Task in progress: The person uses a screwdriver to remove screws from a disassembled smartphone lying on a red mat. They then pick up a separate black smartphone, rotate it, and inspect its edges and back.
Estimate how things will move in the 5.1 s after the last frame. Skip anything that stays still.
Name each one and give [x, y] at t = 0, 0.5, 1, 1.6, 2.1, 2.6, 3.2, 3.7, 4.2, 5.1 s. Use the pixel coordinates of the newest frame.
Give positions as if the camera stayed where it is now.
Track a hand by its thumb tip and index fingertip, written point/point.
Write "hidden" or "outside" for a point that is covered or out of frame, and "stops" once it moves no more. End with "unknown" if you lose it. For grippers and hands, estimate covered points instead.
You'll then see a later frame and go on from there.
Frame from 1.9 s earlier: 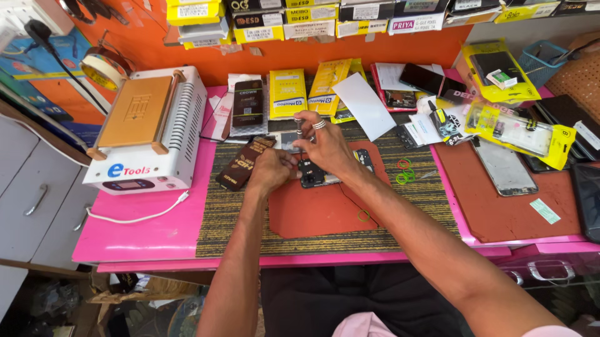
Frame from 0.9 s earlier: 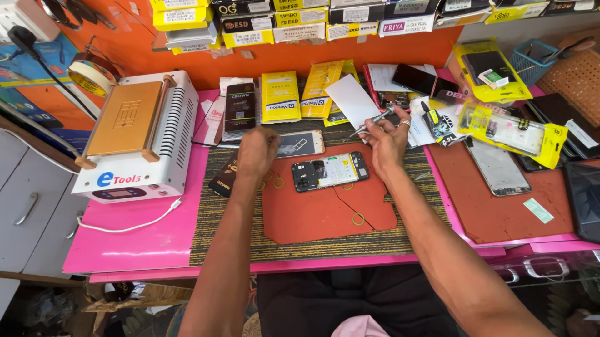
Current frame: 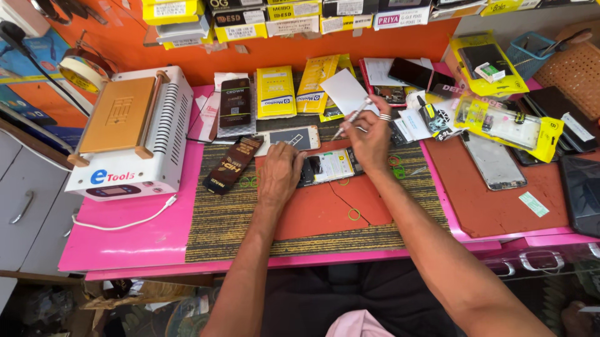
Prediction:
silver precision screwdriver: [352, 118] [321, 128] [315, 154] [311, 162] [309, 159] [312, 156] [311, 152] [313, 146] [316, 164] [320, 147]
left hand: [302, 155]/[295, 156] [309, 165]/[303, 162] [299, 193]/[308, 181] [291, 184]/[300, 172] [279, 150]/[279, 145] [286, 139]/[282, 138] [298, 180]/[297, 176] [305, 184]/[298, 180] [304, 186]/[299, 185] [302, 181]/[297, 179]
right hand: [345, 124]/[369, 96] [316, 138]/[331, 106] [313, 166]/[316, 136] [310, 171]/[310, 143] [306, 170]/[308, 142] [310, 166]/[310, 139] [306, 165]/[312, 136] [305, 159]/[319, 124] [321, 168]/[308, 136] [310, 154]/[316, 131]

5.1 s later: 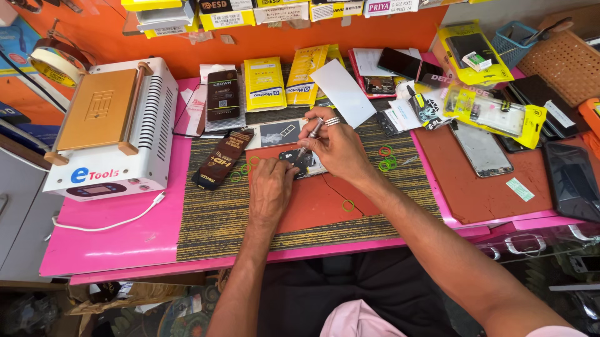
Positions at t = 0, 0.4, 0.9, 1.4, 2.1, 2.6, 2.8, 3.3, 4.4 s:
silver precision screwdriver: [312, 134] [312, 135] [306, 147] [304, 150] [299, 145] [297, 146] [295, 148] [299, 148] [307, 132]
left hand: [295, 169]/[289, 167] [296, 171]/[290, 169] [295, 179]/[295, 175] [289, 185]/[294, 174] [265, 173]/[273, 160] [264, 172]/[272, 160] [265, 171]/[272, 160] [261, 139]/[260, 137] [286, 166]/[279, 164]
right hand: [302, 141]/[308, 117] [302, 145]/[307, 122] [300, 157]/[299, 137] [300, 161]/[295, 144] [291, 162]/[298, 143] [290, 160]/[295, 137] [290, 158]/[289, 142] [299, 155]/[295, 141] [301, 134]/[310, 118]

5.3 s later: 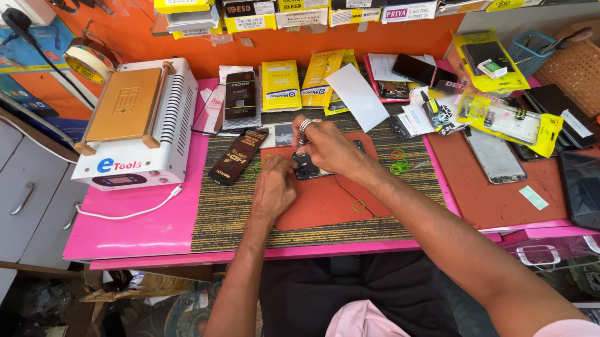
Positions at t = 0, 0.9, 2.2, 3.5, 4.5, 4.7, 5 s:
silver precision screwdriver: [303, 138] [297, 134] [379, 120] [362, 126] [372, 107] [369, 108] [373, 105]
left hand: [281, 177]/[293, 166] [275, 173]/[281, 159] [292, 128]/[291, 125] [331, 143]/[327, 140] [354, 140]/[351, 133] stops
right hand: [299, 149]/[297, 134] [291, 148]/[298, 129] [379, 117]/[392, 116] [362, 123]/[379, 105] [369, 113]/[366, 88] [365, 115]/[362, 93] [368, 107]/[372, 85]

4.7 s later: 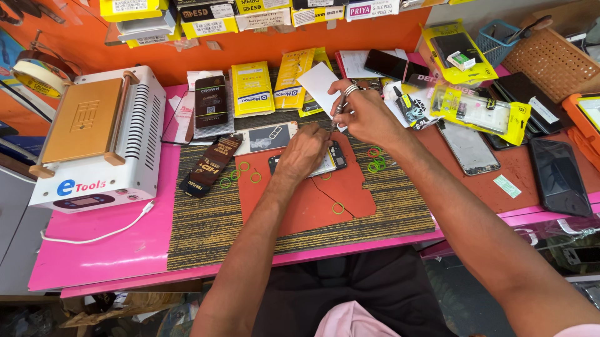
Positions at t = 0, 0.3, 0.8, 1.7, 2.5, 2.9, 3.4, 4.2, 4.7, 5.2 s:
silver precision screwdriver: [340, 110] [344, 106] [346, 106] [337, 115] [335, 116] [329, 117] [333, 114] [325, 117] [331, 108] [340, 112]
left hand: [329, 143]/[326, 136] [329, 138]/[322, 136] [328, 140]/[322, 137] [316, 148]/[325, 141] [319, 149]/[325, 140] [273, 136]/[275, 133] [254, 151]/[254, 149] [236, 139]/[237, 139] [276, 133]/[269, 136] [313, 149]/[308, 147]
right hand: [336, 117]/[332, 94] [339, 109]/[341, 86] [342, 110]/[345, 86] [334, 122]/[330, 101] [327, 129]/[333, 103] [325, 125]/[323, 113] [321, 121]/[334, 102] [321, 120]/[323, 105] [325, 110]/[334, 93] [333, 115]/[343, 99]

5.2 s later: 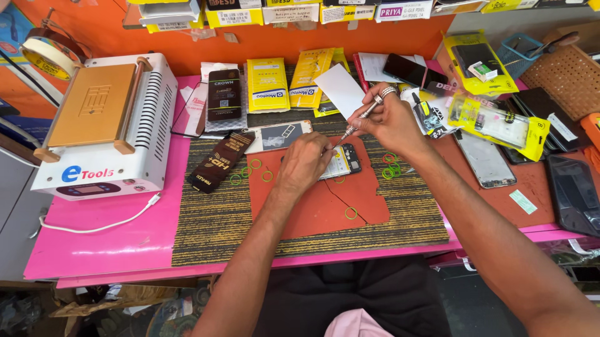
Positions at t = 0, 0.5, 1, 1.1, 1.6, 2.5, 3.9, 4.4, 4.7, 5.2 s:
silver precision screwdriver: [363, 116] [368, 122] [384, 124] [389, 125] [409, 120] [392, 128] [371, 138] [369, 137] [371, 132] [369, 129]
left hand: [331, 152]/[326, 150] [344, 162]/[343, 157] [343, 154]/[347, 149] [355, 158]/[358, 151] [365, 150]/[361, 143] [358, 158]/[353, 154] [341, 170]/[354, 158] [340, 169]/[354, 155] [340, 167]/[354, 154] [279, 132]/[284, 124]
right hand: [355, 119]/[367, 103] [357, 136]/[364, 119] [378, 133]/[380, 118] [384, 133]/[390, 118] [399, 126]/[413, 111] [389, 131]/[400, 113] [381, 138]/[370, 126] [373, 140]/[368, 127] [362, 142]/[370, 124] [357, 141]/[368, 120]

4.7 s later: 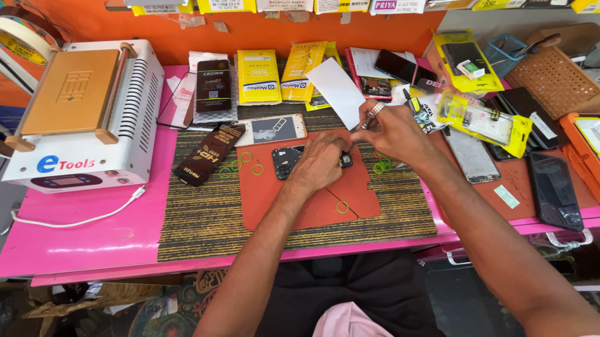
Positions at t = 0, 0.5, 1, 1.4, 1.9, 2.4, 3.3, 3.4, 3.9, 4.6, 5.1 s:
silver precision screwdriver: [364, 125] [361, 123] [362, 121] [365, 126] [368, 113] [370, 123] [363, 137] [360, 141] [356, 135] [357, 135] [352, 137]
left hand: [332, 161]/[346, 148] [271, 124]/[276, 116] [250, 129]/[254, 127] [245, 128]/[246, 127] [294, 133]/[288, 133] [335, 154]/[332, 149] [327, 169]/[337, 158] [320, 154]/[328, 143] [240, 128]/[245, 126] [243, 124]/[240, 121] [297, 125]/[289, 127]
right hand: [354, 136]/[363, 118] [350, 134]/[361, 114] [352, 133]/[367, 111] [361, 134]/[367, 114] [362, 118]/[377, 99] [364, 127]/[378, 108] [350, 154]/[364, 130] [352, 154]/[354, 136] [350, 147]/[352, 124] [348, 149]/[353, 123] [344, 146]/[349, 127]

